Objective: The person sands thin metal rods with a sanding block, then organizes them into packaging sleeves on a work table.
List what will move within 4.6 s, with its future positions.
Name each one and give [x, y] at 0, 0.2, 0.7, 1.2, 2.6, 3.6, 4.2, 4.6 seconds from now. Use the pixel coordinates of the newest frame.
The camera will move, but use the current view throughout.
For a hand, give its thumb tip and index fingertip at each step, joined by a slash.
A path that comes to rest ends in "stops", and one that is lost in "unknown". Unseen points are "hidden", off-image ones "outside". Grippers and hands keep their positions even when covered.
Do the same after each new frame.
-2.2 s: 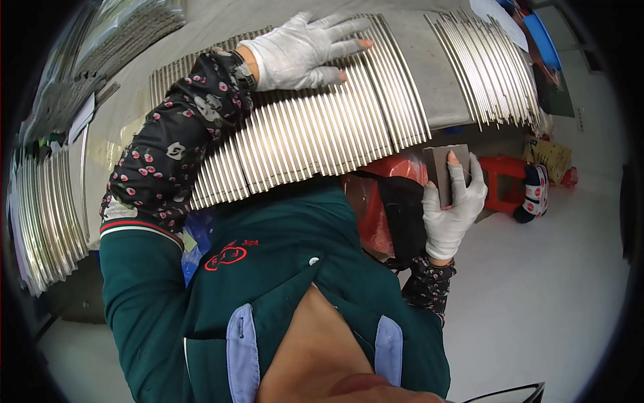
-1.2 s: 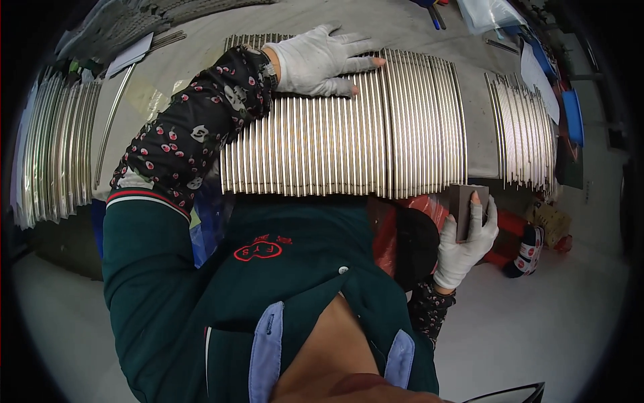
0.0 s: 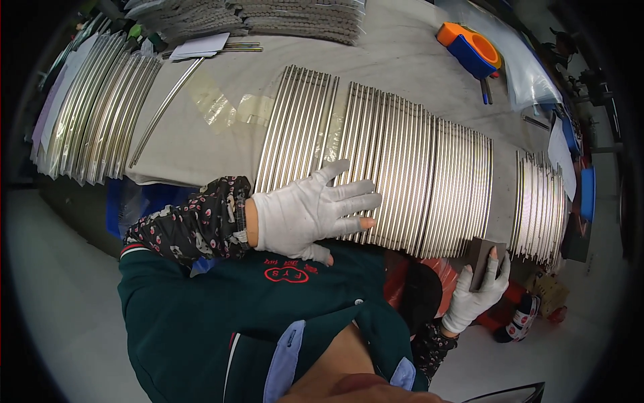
dark brown sanding block: [485, 261] [485, 259] [489, 255] [489, 261] [514, 199] stops
large batch of thin metal rods: [372, 166] [372, 166] [388, 165] [392, 169] [391, 164] [413, 177] [406, 174] [401, 172]
left hand: [322, 266]/[380, 223] [312, 264]/[365, 217] [348, 277]/[396, 232] [371, 279]/[414, 244] [298, 173]/[292, 107] [302, 172]/[287, 110] [374, 263]/[409, 207] [390, 263]/[433, 213]
right hand: [468, 263]/[497, 246] [468, 261]/[498, 244] [473, 259]/[504, 242] [476, 264]/[506, 248] [376, 248]/[404, 182] [468, 246]/[499, 212] [403, 267]/[441, 208] [404, 254]/[434, 203]

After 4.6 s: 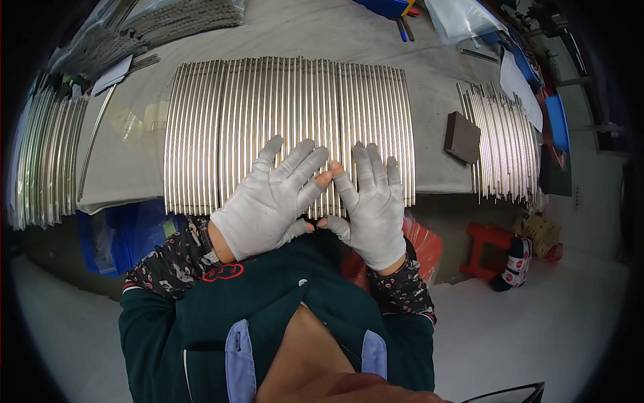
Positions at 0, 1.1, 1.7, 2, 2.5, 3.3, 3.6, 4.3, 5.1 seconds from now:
large batch of thin metal rods: [289, 133] [305, 133] [273, 133] [265, 133] [267, 132] [259, 126] [253, 122] [219, 118] [238, 146]
left hand: [304, 233]/[333, 168] [332, 239]/[368, 178] [285, 245]/[316, 187] [260, 242]/[286, 185] [274, 241]/[300, 186] [258, 237]/[280, 181] [215, 219]/[223, 148] [184, 211]/[181, 156] [217, 86]/[213, 58]
right hand: [321, 221]/[336, 157] [383, 209]/[408, 157] [309, 229]/[322, 167] [303, 232]/[301, 172] [321, 223]/[319, 170] [301, 225]/[297, 166] [267, 241]/[260, 173] [222, 251]/[204, 180] [233, 97]/[256, 53]

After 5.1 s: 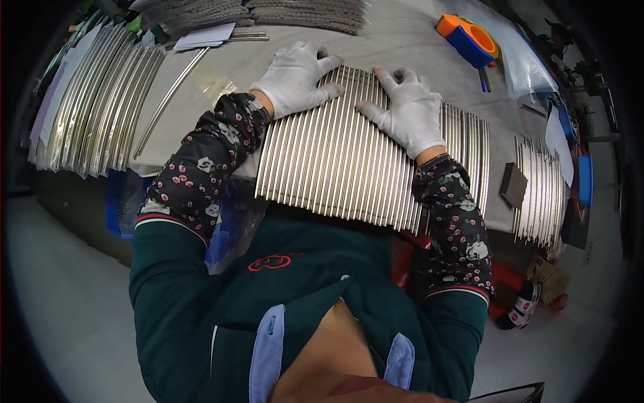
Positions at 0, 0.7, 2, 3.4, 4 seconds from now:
large batch of thin metal rods: [347, 151] [350, 178] [444, 51] [321, 134] [337, 111]
small batch of thin metal rods: [465, 151] [465, 151] [465, 151] [465, 151] [469, 167]
left hand: [341, 89]/[337, 59] [293, 141]/[307, 88] [459, 91]/[481, 31] [289, 115]/[286, 71] [404, 193]/[452, 177]
right hand: [356, 105]/[380, 70] [410, 171]/[439, 135] [527, 66]/[463, 93] [380, 161]/[395, 169] [481, 195]/[484, 200]

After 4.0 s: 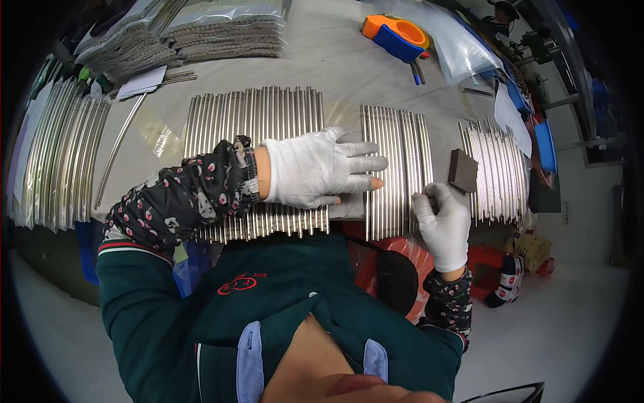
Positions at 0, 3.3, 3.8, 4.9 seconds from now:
large batch of thin metal rods: [257, 141] [326, 171] [334, 180] [335, 183]
left hand: [334, 207]/[380, 183] [377, 146]/[395, 113] [408, 155]/[427, 138] [386, 140]/[407, 118]
right hand: [417, 194]/[423, 198] [378, 229]/[395, 178] [380, 244]/[400, 201] [389, 245]/[425, 209]

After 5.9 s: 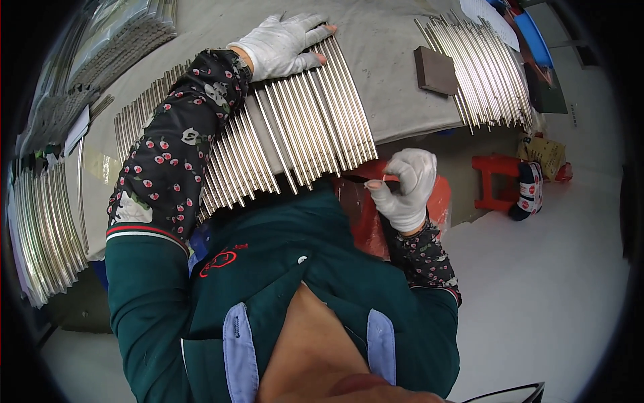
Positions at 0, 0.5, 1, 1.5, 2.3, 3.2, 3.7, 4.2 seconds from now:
large batch of thin metal rods: [264, 129] [266, 127] [274, 123] [286, 122] [279, 122] [237, 139] [234, 143] [236, 147]
left hand: [320, 56]/[332, 25] [327, 55]/[338, 24] [337, 60]/[350, 25] [346, 74]/[367, 49] [357, 63]/[380, 24] [290, 82]/[310, 27] [292, 89]/[309, 26] [289, 107]/[312, 32]
right hand: [360, 178]/[389, 170] [327, 217]/[325, 210] [347, 196]/[346, 189] [363, 183]/[365, 175] [349, 191]/[349, 181] [335, 195]/[331, 182] [330, 208]/[322, 192] [321, 207]/[311, 192]

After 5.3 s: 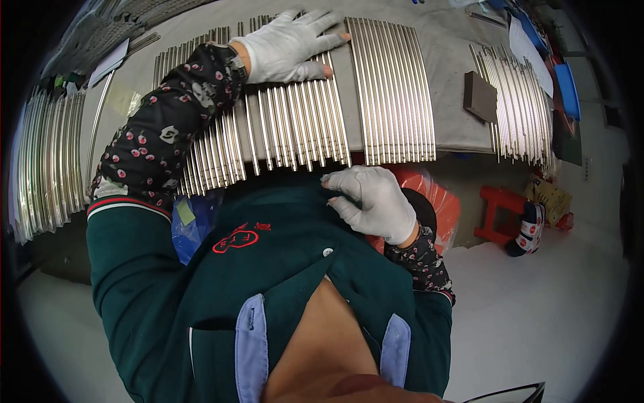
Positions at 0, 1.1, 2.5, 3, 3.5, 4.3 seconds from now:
large batch of thin metal rods: [297, 116] [301, 108] [214, 113] [215, 116] [219, 102] [231, 97]
left hand: [327, 75]/[347, 30] [316, 52]/[342, 9] [161, 95]/[166, 46] [193, 86]/[203, 38] [189, 83]/[200, 36] unknown
right hand: [336, 202]/[330, 186] [323, 207]/[308, 180] [214, 233]/[187, 201] [204, 238]/[175, 214] [203, 222]/[172, 194] [206, 228]/[176, 199]

